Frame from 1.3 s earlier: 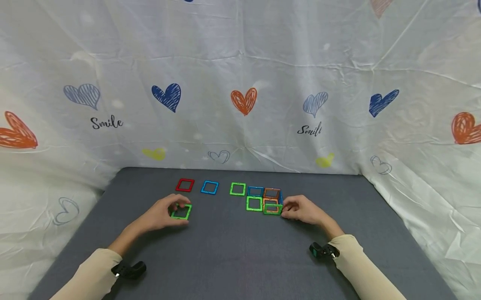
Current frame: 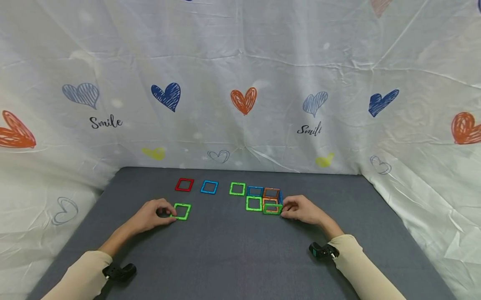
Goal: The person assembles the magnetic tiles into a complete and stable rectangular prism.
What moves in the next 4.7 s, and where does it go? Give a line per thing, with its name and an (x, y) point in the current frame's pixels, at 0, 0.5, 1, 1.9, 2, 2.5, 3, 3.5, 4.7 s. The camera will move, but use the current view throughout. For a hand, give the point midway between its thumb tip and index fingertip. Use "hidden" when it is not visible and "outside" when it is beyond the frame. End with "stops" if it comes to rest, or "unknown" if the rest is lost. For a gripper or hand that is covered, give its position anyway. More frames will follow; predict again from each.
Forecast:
green square magnetic tile: (181, 212) (180, 209) (183, 206) (196, 209) (198, 208) (208, 208) (219, 208) (231, 210) (250, 211)
left hand: (174, 219) (174, 217) (177, 212) (188, 205) (190, 205) (202, 205) (214, 203) (226, 205) (247, 205)

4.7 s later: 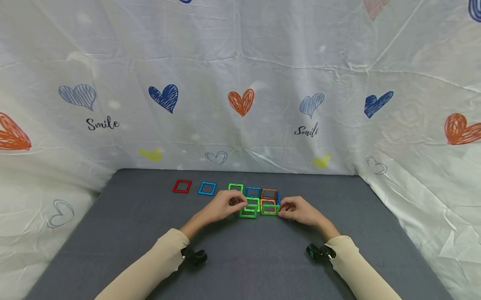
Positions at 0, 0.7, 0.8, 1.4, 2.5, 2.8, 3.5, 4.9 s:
left hand: (245, 206) (249, 205) (249, 205) (249, 206) (247, 207) (245, 208) (213, 207) (180, 200)

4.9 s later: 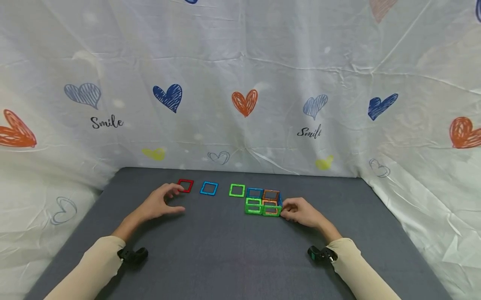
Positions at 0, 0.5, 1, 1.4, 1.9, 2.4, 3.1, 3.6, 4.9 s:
red and green square magnetic tile: (184, 186) (184, 186) (184, 186) (185, 187) (183, 188) (179, 187) (189, 195) (199, 198) (212, 203)
multicolored magnetic tile box assembly: (264, 203) (264, 203) (264, 203) (264, 203) (264, 203) (264, 203) (264, 203) (264, 204) (274, 209)
left hand: (182, 200) (183, 192) (181, 191) (180, 192) (178, 193) (174, 192) (184, 194) (193, 194) (207, 197)
right hand: (279, 214) (279, 214) (279, 214) (279, 214) (279, 214) (279, 215) (278, 215) (279, 217) (291, 220)

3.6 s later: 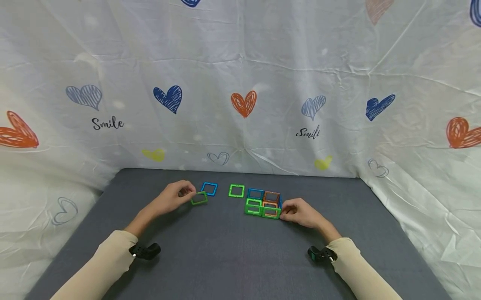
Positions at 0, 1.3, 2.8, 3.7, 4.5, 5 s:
red and green square magnetic tile: (199, 198) (211, 203) (238, 203) (242, 204) (248, 205) (251, 206)
multicolored magnetic tile box assembly: (264, 204) (274, 209) stops
left hand: (193, 195) (207, 198) (234, 199) (238, 200) (245, 201) (250, 203)
right hand: (278, 217) (290, 220) stops

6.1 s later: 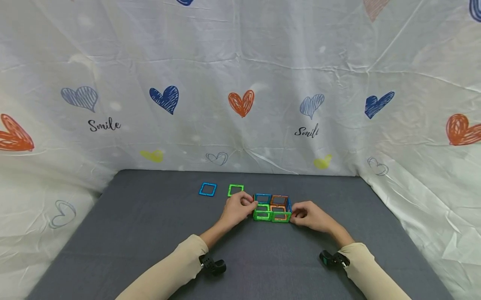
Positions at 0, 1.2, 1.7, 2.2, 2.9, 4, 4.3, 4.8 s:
left hand: (254, 203) (255, 204) (241, 203) (219, 199) (206, 199) (202, 197) stops

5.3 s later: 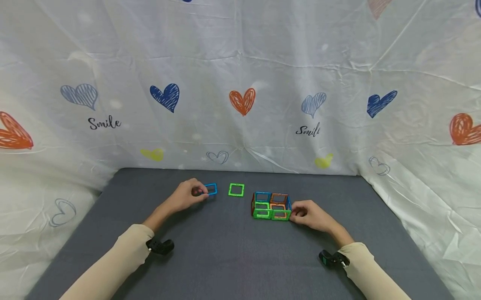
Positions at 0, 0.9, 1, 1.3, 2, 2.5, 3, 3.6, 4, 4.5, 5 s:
blue square magnetic tile: (210, 189) (234, 189) (236, 190) (251, 194) (276, 199) (281, 200) stops
left hand: (206, 196) (229, 196) (231, 196) (247, 201) (272, 205) (278, 205) (279, 207) (262, 198) (245, 193) (234, 192) (234, 196)

